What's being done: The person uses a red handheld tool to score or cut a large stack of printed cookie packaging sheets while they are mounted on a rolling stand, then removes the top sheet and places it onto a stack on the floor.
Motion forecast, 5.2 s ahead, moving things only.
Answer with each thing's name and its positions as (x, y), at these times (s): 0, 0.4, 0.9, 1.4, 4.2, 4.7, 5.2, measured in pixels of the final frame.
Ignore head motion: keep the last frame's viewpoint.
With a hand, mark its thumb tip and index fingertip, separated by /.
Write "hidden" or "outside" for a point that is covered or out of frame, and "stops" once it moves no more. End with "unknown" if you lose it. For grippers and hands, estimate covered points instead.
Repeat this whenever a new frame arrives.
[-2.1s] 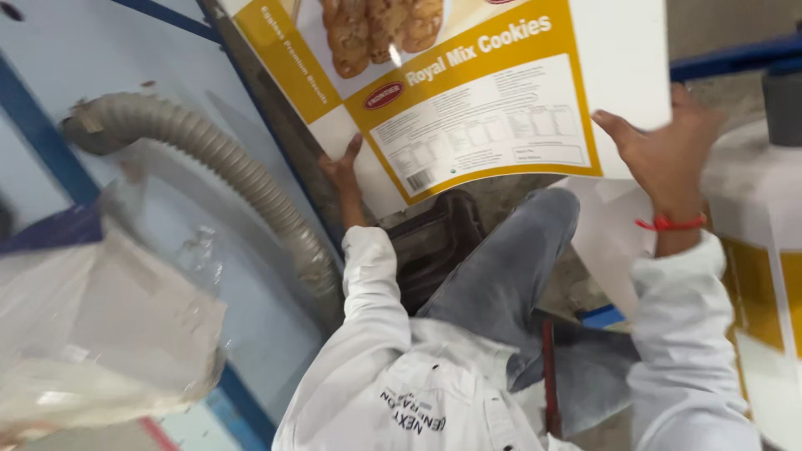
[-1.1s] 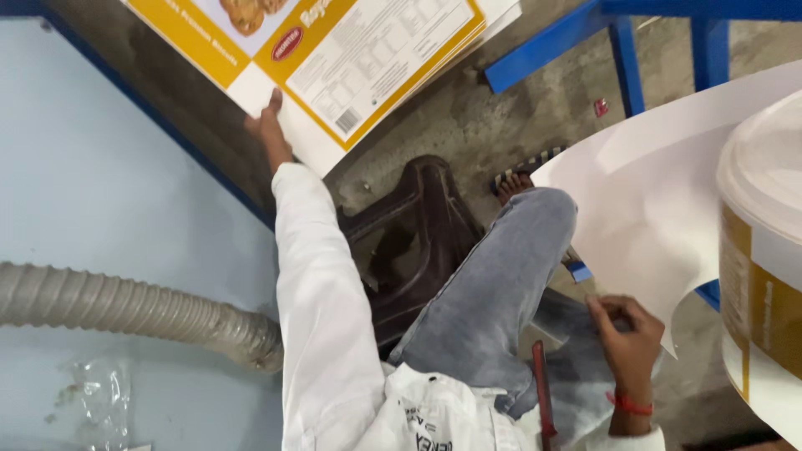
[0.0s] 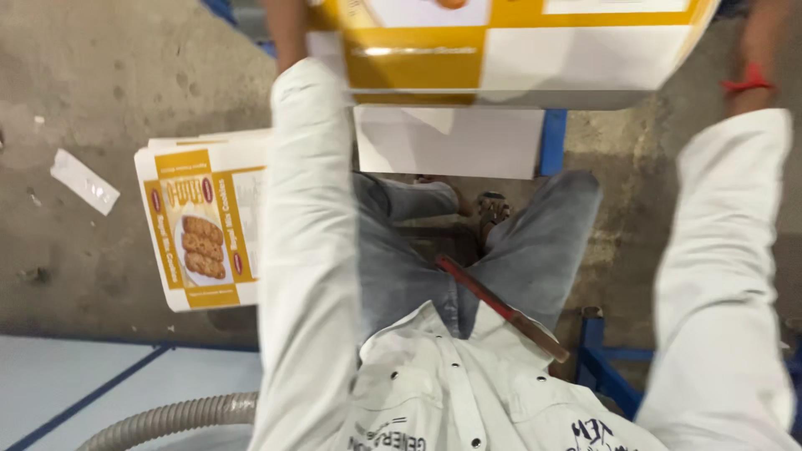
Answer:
red knife with wooden handle: (501, 308) (501, 308) (501, 308) (521, 218) (606, 84) (574, 71) (617, 83)
large roll of printed packaging: (508, 44) (477, 46) (492, 49) (488, 29) hidden (490, 32) (476, 23)
right hand: (728, 62)/(720, 72) (724, 31)/(713, 42) (714, 7)/(700, 21) (522, 260)/(527, 240) (577, 98)/(564, 110) (530, 69)/(520, 88) (581, 90)/(569, 101)

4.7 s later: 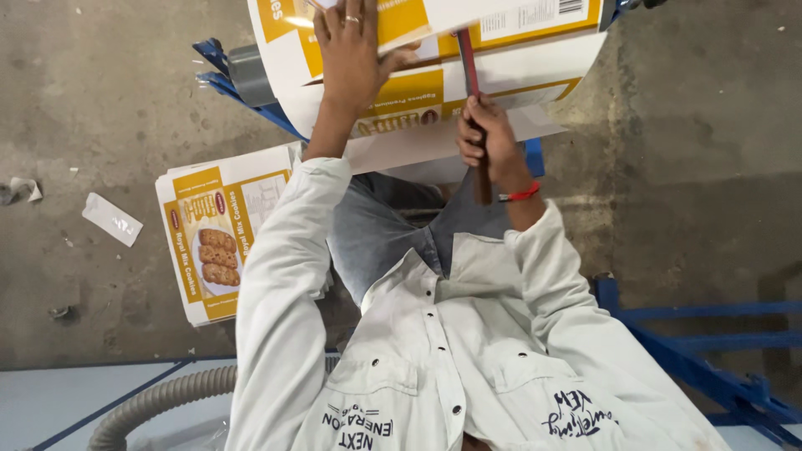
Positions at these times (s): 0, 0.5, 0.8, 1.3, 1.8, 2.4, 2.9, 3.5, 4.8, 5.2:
red knife with wooden handle: (475, 113) (541, 101) (484, 120) (504, 134) (469, 119) (556, 115) (492, 113) (468, 128) (543, 83) (466, 111)
large roll of printed packaging: (432, 69) (426, 60) (439, 66) (426, 74) (427, 76) (429, 75) (434, 71) (428, 74) (419, 45) (432, 67)
second bundle of printed cookie sheets: (420, 15) (432, 20) (440, 24) outside (426, 12) outside outside (430, 28) hidden (433, 8)
left hand: (395, 53)/outside (370, 26)/outside (414, 85)/(387, 28) (370, 27)/outside (412, 70)/(373, 16) (385, 54)/(372, 6) (386, 35)/outside (403, 92)/(381, 48) outside (412, 59)/(388, 7)
right hand: (470, 99)/(466, 118) (540, 103)/(531, 115) (489, 117)/(486, 130) (502, 139)/(496, 153) (468, 119)/(469, 132) (548, 108)/(537, 120) (493, 121)/(492, 132) (469, 125)/(469, 140) (542, 86)/(532, 100) (465, 101)/(467, 115)

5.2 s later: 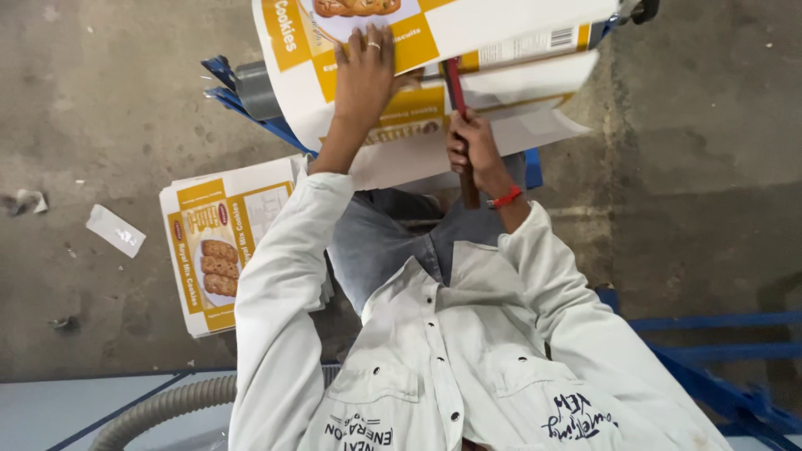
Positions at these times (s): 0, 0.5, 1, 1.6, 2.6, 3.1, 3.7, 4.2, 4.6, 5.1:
red knife with wooden handle: (461, 123) (543, 108) (469, 135) (530, 118) (543, 89) (470, 121) (546, 134) (453, 136) (493, 121) (449, 114)
large roll of printed packaging: (426, 81) (423, 67) (421, 96) (415, 79) (419, 65) (416, 86) (422, 101) (417, 105) (425, 77) (428, 99)
second bundle of printed cookie sheets: (426, 25) (423, 35) (421, 46) (417, 12) (415, 2) (407, 12) (411, 37) (415, 31) outside (426, 27)
left hand: (406, 73)/(382, 24) (372, 18)/(368, 1) (382, 90)/(377, 52) (367, 54)/(365, 22) (373, 45)/(370, 9) (366, 45)/(361, 14) (381, 82)/(377, 44) (381, 90)/(376, 53) (373, 29)/outside (382, 73)/(384, 38)
right hand: (458, 113)/(460, 127) (539, 110)/(531, 124) (458, 127)/(461, 143) (520, 112)/(507, 125) (536, 80)/(524, 94) (469, 116)/(467, 132) (543, 124)/(537, 137) (452, 121)/(454, 137) (489, 109)/(486, 124) (459, 112)/(452, 117)

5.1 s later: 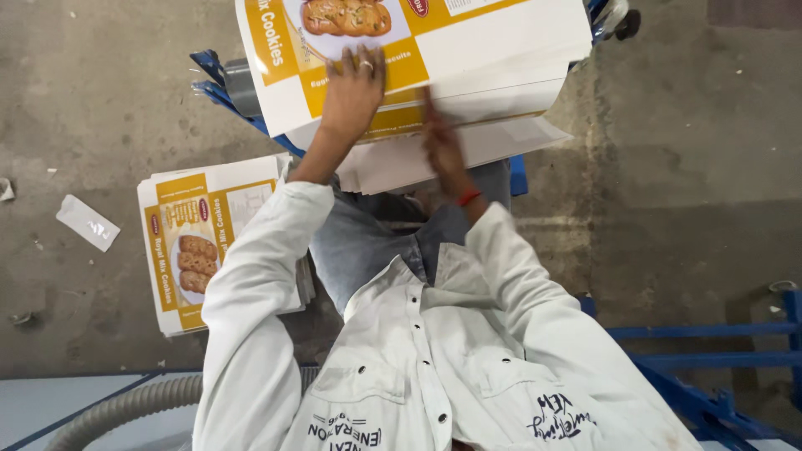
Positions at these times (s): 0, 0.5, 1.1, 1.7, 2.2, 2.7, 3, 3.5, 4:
red knife with wooden handle: (434, 125) (451, 133) (465, 132) (474, 132) (503, 126) (428, 148) (443, 144) (465, 317) (465, 317)
large roll of printed packaging: (414, 110) (413, 109) (410, 96) (410, 110) (403, 89) (407, 122) (408, 115) (422, 124) (422, 124)
second bundle of printed cookie sheets: (414, 40) (406, 45) (405, 23) (401, 43) (397, 8) (400, 56) (396, 53) (409, 69) (396, 130)
left hand: (368, 83)/(371, 48) (362, 84)/(365, 49) (368, 64)/(364, 30) (360, 80)/(362, 48) (365, 28)/(357, 9) (362, 94)/(362, 62) (363, 69)/(360, 39) (375, 93)/(376, 66) (369, 246)/(367, 208)
right hand: (444, 124)/(436, 129) (458, 123)/(454, 137) (457, 125)/(459, 141) (480, 111)/(473, 120) (497, 118)/(495, 127) (429, 139)/(428, 149) (436, 153)/(440, 164) (504, 240)/(488, 228) (515, 151)/(509, 144)

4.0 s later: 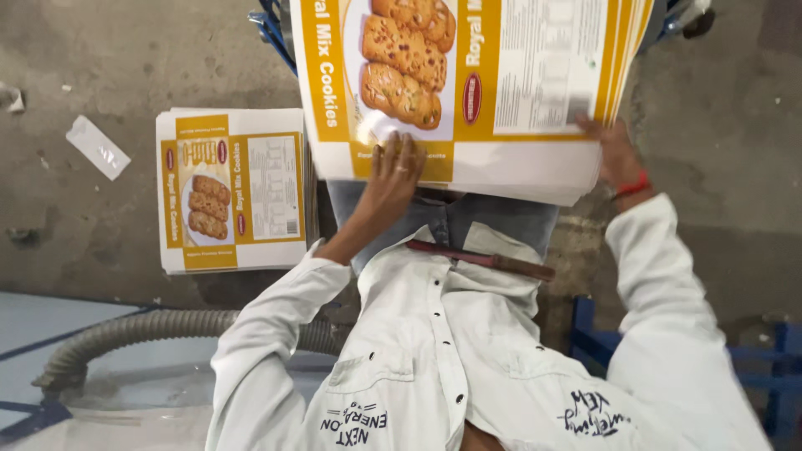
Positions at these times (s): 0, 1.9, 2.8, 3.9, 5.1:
second bundle of printed cookie sheets: (464, 75) (417, 102) (420, 129) (466, 120) (482, 76)
left hand: (412, 191)/(420, 150) (370, 198)/(368, 181) (235, 238)/(223, 219) (151, 170)/(146, 157) (442, 194)/(437, 164)
right hand: (578, 117)/(571, 111) (555, 76)/(541, 66) (428, 225)/(430, 212) (757, 169)/(741, 144) (372, 180)/(371, 120)

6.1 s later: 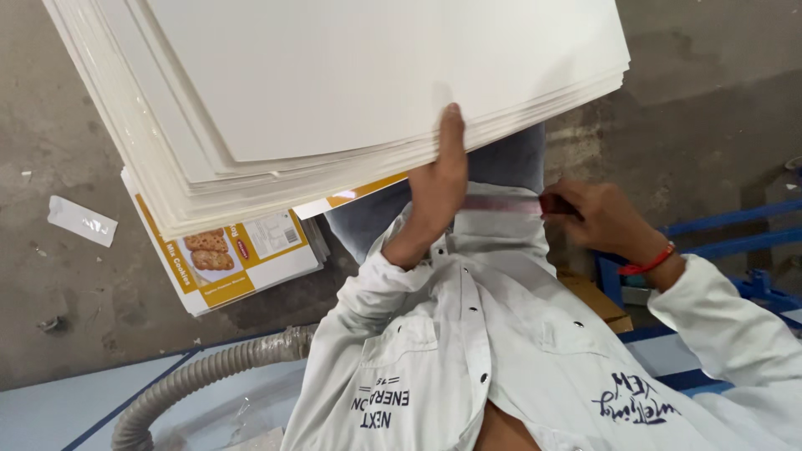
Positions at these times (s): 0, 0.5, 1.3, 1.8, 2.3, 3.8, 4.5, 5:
red knife with wooden handle: (533, 204) (664, 96) (643, 72) hidden hidden (271, 318) stops
second bundle of printed cookie sheets: (345, 75) (323, 70) (312, 37) outside (355, 60) (377, 18) (377, 15) (375, 9)
left hand: (456, 119)/(459, 104) (428, 121)/(429, 110) (386, 127)/(398, 103) (370, 141)/(392, 104) (356, 189)/(358, 171) (203, 119)/(243, 98) (216, 74)/(215, 90) (200, 56)/(220, 67)
right hand: (542, 209)/(546, 190) (655, 118)/(677, 126) (618, 110)/(642, 102) unknown

